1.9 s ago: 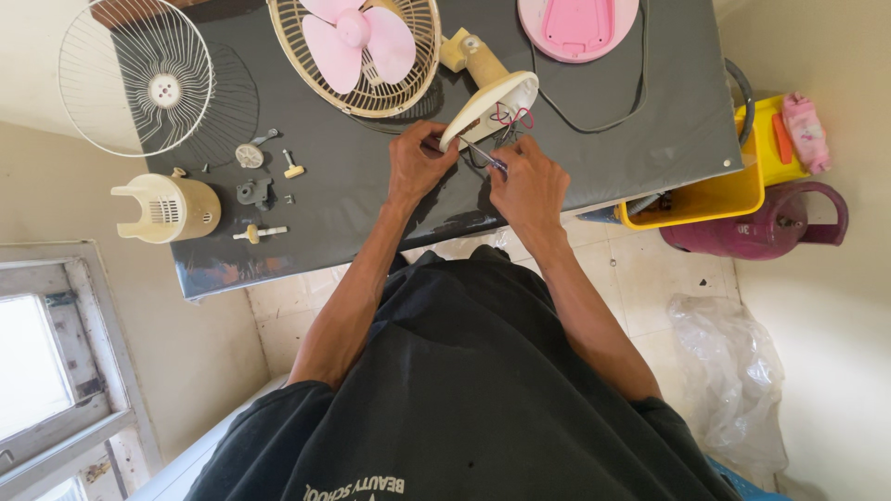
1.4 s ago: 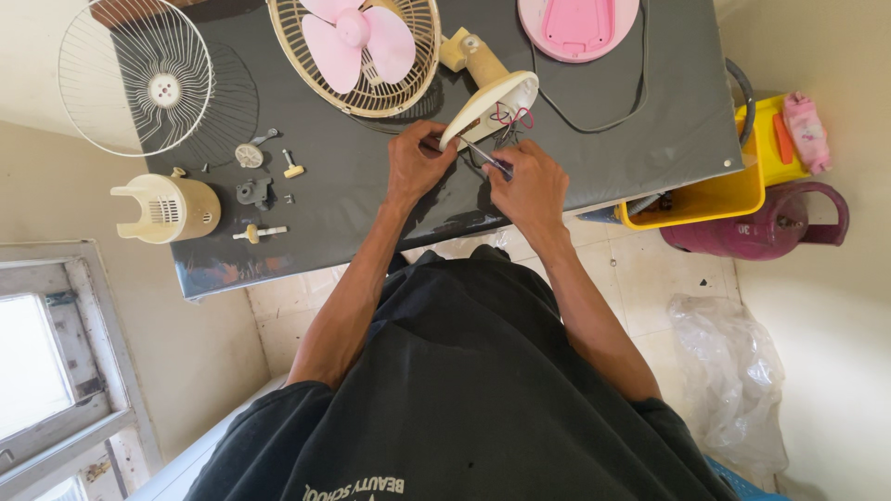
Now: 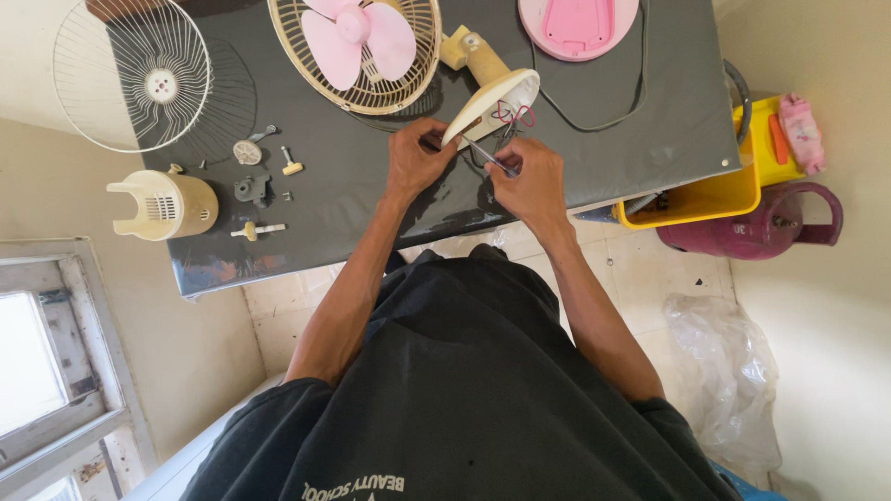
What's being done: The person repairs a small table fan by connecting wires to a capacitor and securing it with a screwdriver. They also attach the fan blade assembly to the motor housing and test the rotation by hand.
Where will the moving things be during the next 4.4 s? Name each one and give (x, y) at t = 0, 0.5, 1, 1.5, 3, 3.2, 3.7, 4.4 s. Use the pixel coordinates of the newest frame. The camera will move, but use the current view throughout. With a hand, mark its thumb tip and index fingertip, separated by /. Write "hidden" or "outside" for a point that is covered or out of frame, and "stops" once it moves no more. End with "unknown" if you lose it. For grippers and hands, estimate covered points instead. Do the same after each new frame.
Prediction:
cream plastic fan base housing: (491, 104) (491, 105) (491, 105) (491, 104) (485, 96) (482, 90) (477, 77) (471, 72)
blue-handled screwdriver: (490, 159) (491, 159) (490, 160) (485, 157) (477, 151) (474, 142) (466, 127) (458, 114)
small brown switch plate: hidden hidden hidden (470, 123) (463, 121) (458, 116) (456, 107) (455, 100)
left hand: (456, 138)/(450, 129) (456, 137)/(451, 129) (456, 138)/(450, 129) (452, 137)/(446, 129) (446, 135)/(444, 128) (444, 132)/(443, 126) (440, 121)/(439, 117) (441, 116)/(440, 112)
right hand: (489, 166)/(499, 160) (492, 167)/(500, 159) (491, 170)/(497, 161) (480, 164)/(492, 150) (475, 160)/(487, 155) (471, 152)/(487, 151) (465, 142)/(480, 125) (458, 124)/(473, 112)

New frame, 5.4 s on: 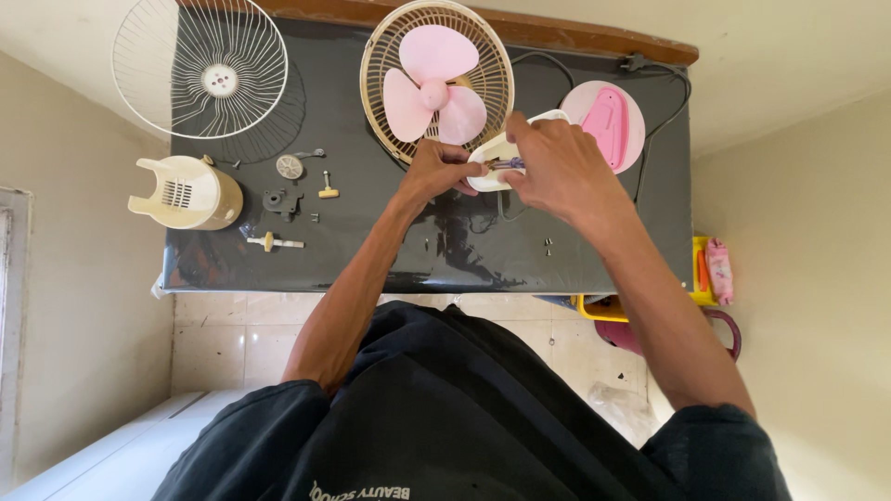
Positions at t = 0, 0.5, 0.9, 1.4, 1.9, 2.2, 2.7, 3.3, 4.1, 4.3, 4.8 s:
blue-handled screwdriver: (511, 164) (507, 151) (505, 142) (503, 136) (504, 135) (515, 126) (525, 129) (527, 129) (534, 131) stops
small brown switch plate: (494, 163) (493, 152) (493, 149) (496, 145) (494, 142) (498, 140) stops
left hand: (483, 170)/(481, 168) (480, 158)/(479, 158) (480, 154)/(478, 155) (479, 140)/(479, 155) (474, 131)/(481, 152) (477, 133)/(478, 150) stops
right hand: (511, 172)/(524, 151) (520, 155)/(523, 123) (520, 153)/(518, 117) (519, 136)/(523, 118) (524, 143)/(519, 124) (537, 135)/(521, 120) (546, 145)/(534, 123) (546, 145)/(537, 121) (545, 146)/(544, 127) stops

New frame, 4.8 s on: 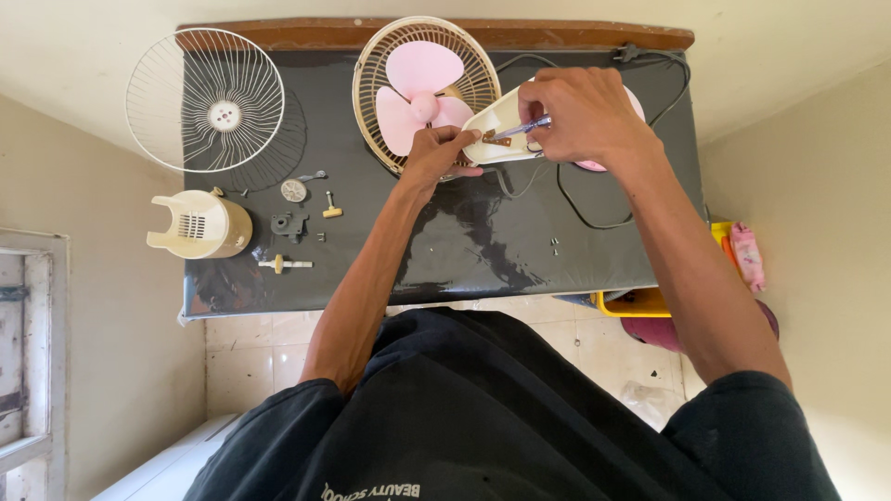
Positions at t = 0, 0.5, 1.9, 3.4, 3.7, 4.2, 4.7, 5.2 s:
blue-handled screwdriver: (528, 127) (528, 148) (528, 184) (509, 229) stops
right hand: (541, 138)/(538, 122) (534, 161)/(536, 141) (540, 197)/(546, 185) (494, 162)/(494, 150) (500, 151)/(494, 147) (497, 142)/(494, 137) (505, 147)/(489, 140) (488, 156)/(485, 147)

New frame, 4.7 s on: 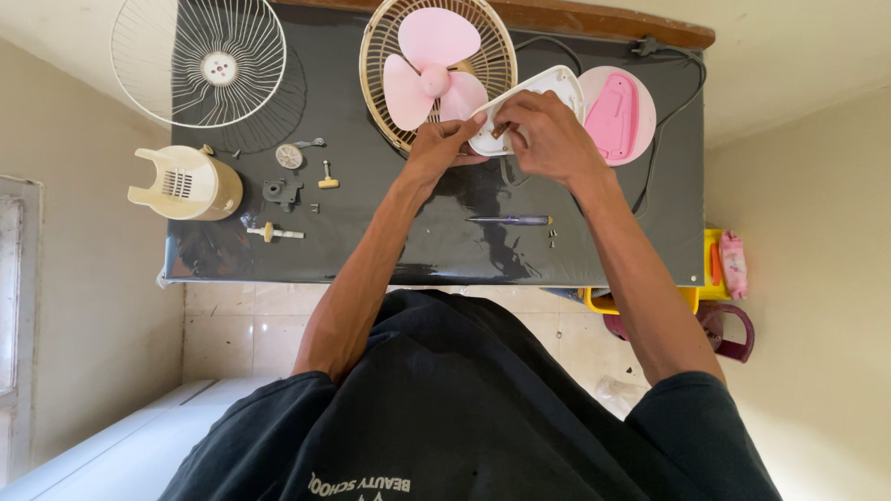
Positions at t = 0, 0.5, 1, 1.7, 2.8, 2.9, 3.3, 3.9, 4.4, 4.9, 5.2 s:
left hand: (478, 116)/(486, 139) (476, 115)/(484, 138) (487, 129)/(485, 138) (499, 131)/(494, 136) (496, 130)/(492, 136) (496, 131)/(493, 138) (496, 125)/(495, 136) (486, 110)/(497, 132) (487, 113)/(498, 137) (490, 116)/(500, 137) (493, 126)/(501, 139)
right hand: (515, 134)/(500, 124) (496, 142)/(495, 132) (500, 141)/(497, 130) (509, 152)/(524, 145) (522, 147)/(530, 144) (518, 149)/(525, 144) (512, 143)/(517, 140) (506, 133)/(510, 130) (508, 131)/(512, 128) stops

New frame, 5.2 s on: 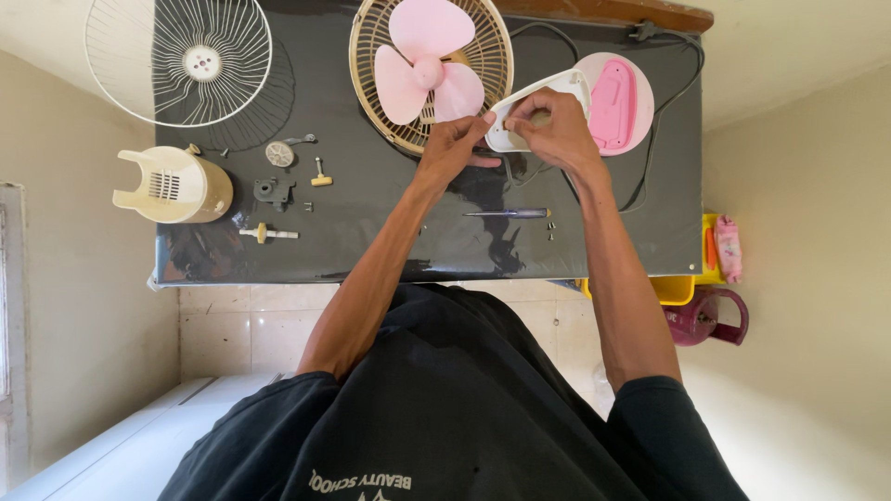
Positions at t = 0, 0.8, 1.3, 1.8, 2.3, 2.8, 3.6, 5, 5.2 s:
left hand: (491, 119)/(499, 132) (500, 136)/(500, 126) (499, 132)/(500, 123) (499, 132)/(501, 123) (490, 130)/(494, 124) (492, 132)/(496, 124) (495, 128)/(494, 123) stops

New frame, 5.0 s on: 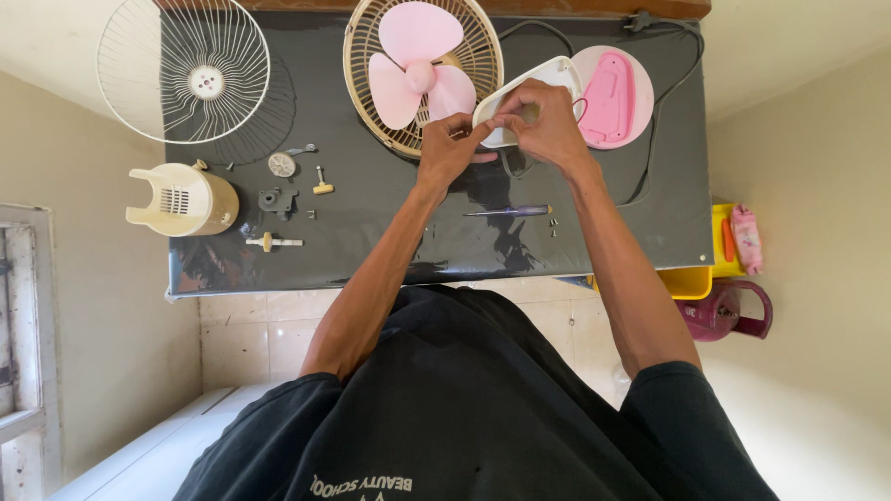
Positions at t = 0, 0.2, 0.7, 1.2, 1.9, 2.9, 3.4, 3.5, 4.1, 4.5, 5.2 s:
blue-handled screwdriver: (510, 212) (510, 212) (510, 212) (510, 212) (506, 215) (530, 154) (526, 145) stops
right hand: (499, 120)/(503, 116) (497, 119)/(503, 113) (495, 118)/(502, 110) (508, 106)/(505, 100) (519, 221)/(515, 209) (544, 173)/(535, 147) (551, 170)/(530, 149) (549, 167)/(530, 148) (537, 156)/(531, 141) (532, 153)/(535, 141) (535, 163)/(540, 146)

